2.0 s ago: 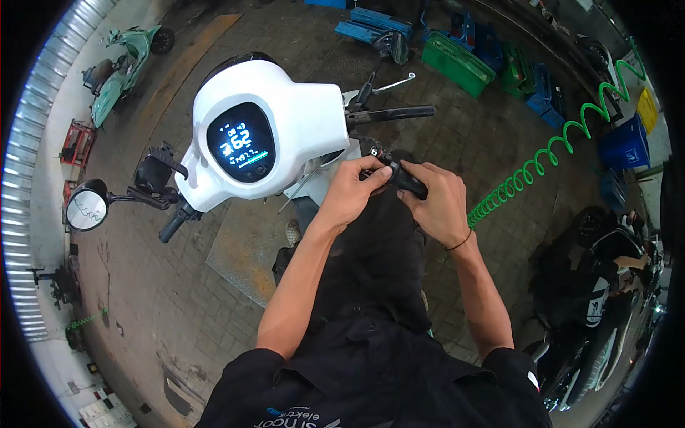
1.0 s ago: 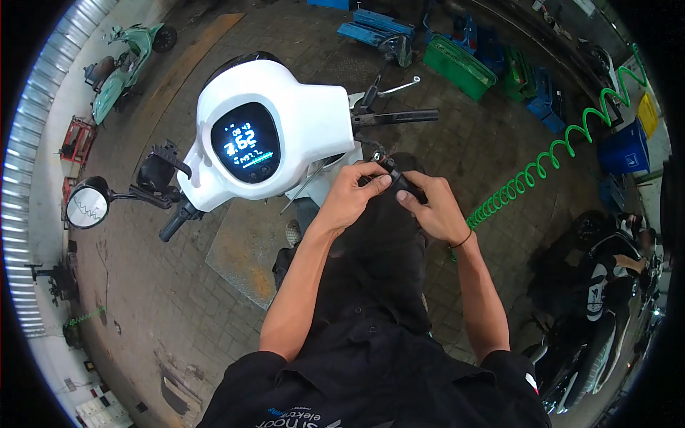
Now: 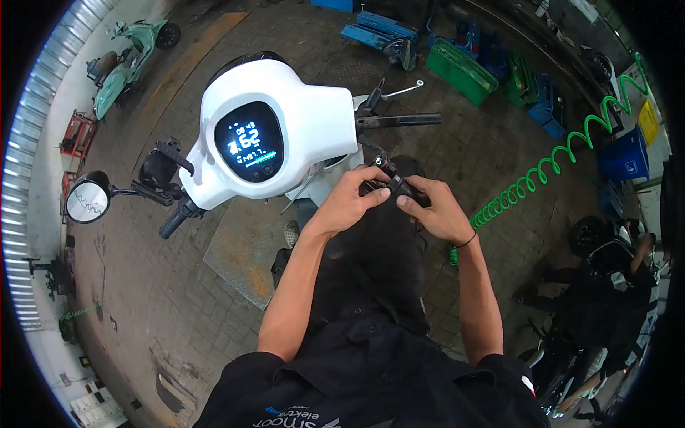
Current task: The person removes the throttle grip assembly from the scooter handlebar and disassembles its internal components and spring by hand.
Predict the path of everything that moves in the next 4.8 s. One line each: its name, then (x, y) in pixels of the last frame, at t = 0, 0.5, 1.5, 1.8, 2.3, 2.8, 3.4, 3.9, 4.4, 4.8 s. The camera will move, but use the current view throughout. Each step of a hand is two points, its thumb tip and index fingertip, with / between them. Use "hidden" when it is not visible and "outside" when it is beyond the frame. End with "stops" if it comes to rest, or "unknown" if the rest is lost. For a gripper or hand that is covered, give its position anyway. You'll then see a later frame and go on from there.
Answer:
black rubber throttle grip: (412, 194) (412, 195) (407, 198) (407, 199) (410, 200) (452, 194) (372, 185) (328, 180) (394, 243) (421, 202)
metal coil spring: hidden hidden hidden hidden hidden hidden hidden hidden (318, 254) (340, 233)
left hand: (392, 193)/(389, 187) (393, 187)/(392, 187) (393, 181)/(390, 187) (391, 181)/(390, 188) (390, 184)/(390, 191) (387, 166)/(399, 177) (382, 189)/(380, 167) (298, 238)/(306, 239) (318, 246)/(324, 242) (349, 227)/(353, 224)
right hand: (399, 200)/(403, 193) (399, 207)/(404, 184) (391, 204)/(398, 190) (392, 206)/(397, 190) (394, 209)/(397, 192) (433, 196)/(440, 190) (350, 175)/(344, 165) (328, 141)/(324, 148) (380, 221)/(378, 221) (409, 179)/(407, 172)

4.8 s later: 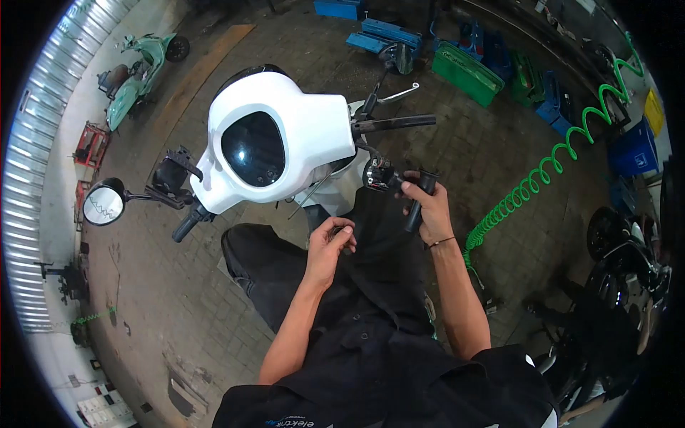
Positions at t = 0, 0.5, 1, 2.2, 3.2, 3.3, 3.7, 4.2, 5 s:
black rubber throttle grip: (420, 202) (415, 214) (421, 218) (379, 265) (425, 212) (428, 214) (422, 215) (420, 210) (407, 228)
black wired throttle housing: (396, 182) (389, 191) (392, 200) (370, 198) (395, 196) (394, 196) (383, 187) (376, 182) (366, 200)
metal coil spring: (341, 234) (370, 211) (362, 221) (345, 264) (325, 251) hidden hidden hidden hidden
left hand: (350, 228)/(354, 226) (355, 188)/(377, 192) (345, 210)/(367, 197) (342, 282)/(337, 252) (328, 255)/(333, 253) (337, 253)/(339, 251) (374, 192)/(367, 179) (371, 197)/(363, 188) (363, 208)/(359, 196)
right hand: (406, 180)/(405, 174) (394, 194)/(399, 192) (398, 209)/(405, 203) (343, 291)/(352, 254) (392, 206)/(404, 196) (390, 210)/(405, 202) (378, 208)/(401, 195) (377, 202)/(397, 184) (367, 223)/(379, 200)

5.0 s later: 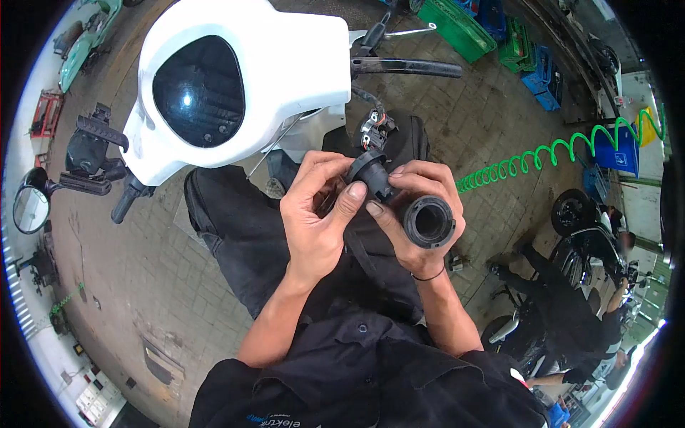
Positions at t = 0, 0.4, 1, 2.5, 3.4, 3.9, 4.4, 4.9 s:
black rubber throttle grip: (427, 220) (423, 215) (408, 194) (423, 194) (461, 254) (423, 235) (375, 251) (403, 235)
black wired throttle housing: (371, 175) (368, 174) (349, 163) (369, 161) (404, 174) stops
left hand: (366, 186)/(358, 166) (361, 181)/(355, 166) (340, 166)/(336, 148) (353, 168)/(352, 145) (405, 248)/(408, 186) (414, 226)/(411, 199) (349, 216)/(374, 200) (387, 256)/(369, 206)
right hand: (367, 206)/(392, 178) (365, 205)/(391, 181) (360, 188)/(382, 157) (374, 189)/(397, 155) (423, 252)/(452, 224) (439, 254)/(460, 226) (372, 280)/(379, 241) (407, 252)/(428, 215)

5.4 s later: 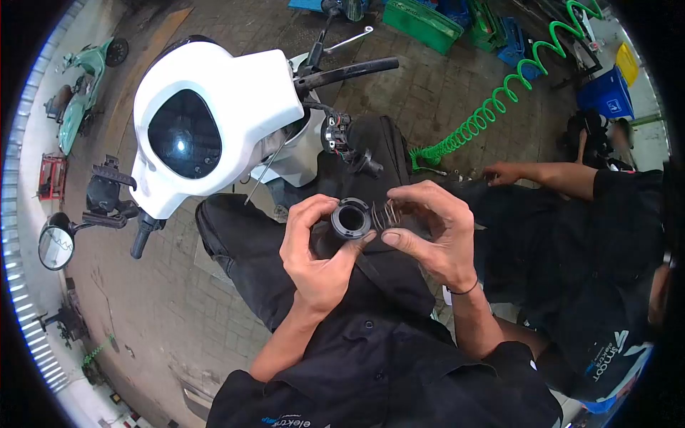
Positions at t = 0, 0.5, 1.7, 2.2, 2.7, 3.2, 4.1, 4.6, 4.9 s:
black rubber throttle grip: (345, 223) (346, 225) (347, 232) (351, 233) (345, 235) (349, 233) (356, 242) (354, 242) (351, 247)
metal coil spring: (385, 216) (373, 217) (372, 225) (376, 223) (368, 219) (365, 209) (366, 224) (363, 230) (359, 231)
left hand: (366, 232)/(334, 201) (356, 234)/(324, 198) (361, 239)/(319, 208) (359, 240)/(329, 214) (358, 239)/(338, 216) (371, 233)/(355, 212) (372, 242)/(360, 231) (367, 247)/(353, 234) (367, 251)/(355, 237)
right hand: (381, 238)/(390, 196) (373, 241)/(380, 199) (380, 242)/(385, 215) (377, 238)/(389, 215) (367, 236)/(376, 200) (369, 220)/(375, 208) (383, 242)/(375, 233) (378, 237)/(373, 227) (369, 242)/(364, 229)

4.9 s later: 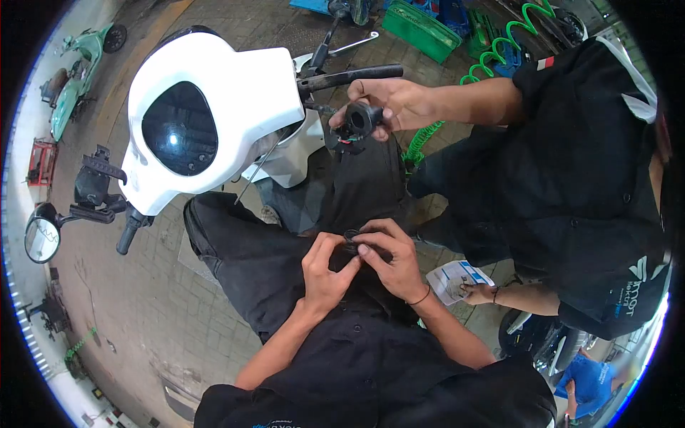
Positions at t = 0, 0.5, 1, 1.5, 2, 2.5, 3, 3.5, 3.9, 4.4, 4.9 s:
black rubber throttle grip: (342, 254) (343, 255) (344, 256) (333, 239) (366, 240) (389, 236) (379, 236) (378, 261) (370, 253) (371, 251) (430, 205)
metal coil spring: (352, 238) (351, 245) (346, 237) (340, 229) (380, 232) (366, 234) (350, 237) (351, 259) (330, 237) (370, 208) (403, 182)
left hand: (359, 257)/(347, 243) (352, 257)/(346, 236) (355, 257)/(348, 239) (350, 243)/(334, 227) (379, 251)/(351, 210) (373, 250)/(366, 239) (363, 261)/(349, 250) (368, 280)/(364, 247) (344, 255)/(342, 224) (354, 266)/(350, 234) (361, 184)/(348, 137)
right hand: (362, 249)/(357, 235) (360, 252)/(355, 237) (361, 255)/(354, 239) (361, 245)/(356, 220) (372, 253)/(370, 218) (390, 245)/(383, 211) (395, 247)/(382, 215) (389, 274)/(385, 242) (378, 276)/(381, 242) (384, 270)/(382, 240) (428, 217)/(428, 193)

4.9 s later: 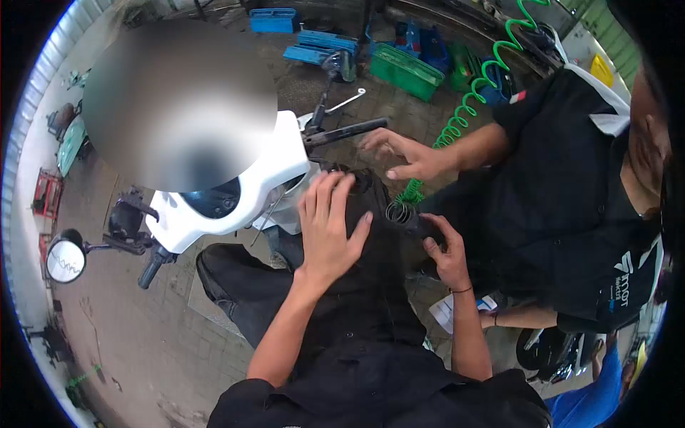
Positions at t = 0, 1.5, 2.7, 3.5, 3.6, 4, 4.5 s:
black rubber throttle grip: (424, 228) (447, 188) (474, 188) (472, 181) (470, 181) (464, 190) (443, 206)
metal coil spring: (399, 212) (430, 145) (527, 182) (510, 140) (506, 139) (491, 157) (403, 181)
left hand: (365, 216)/(351, 178) (350, 207)/(334, 164) (346, 199)/(336, 165) (352, 200)/(340, 163) (351, 198)/(339, 163) (352, 196)/(340, 162) (357, 204)/(347, 164)
right hand: (423, 238)/(421, 218) (461, 210)/(458, 194) (462, 205)/(467, 172) (462, 218)/(464, 171) (460, 217)/(463, 172) (453, 223)/(465, 178) (455, 222)/(452, 197)

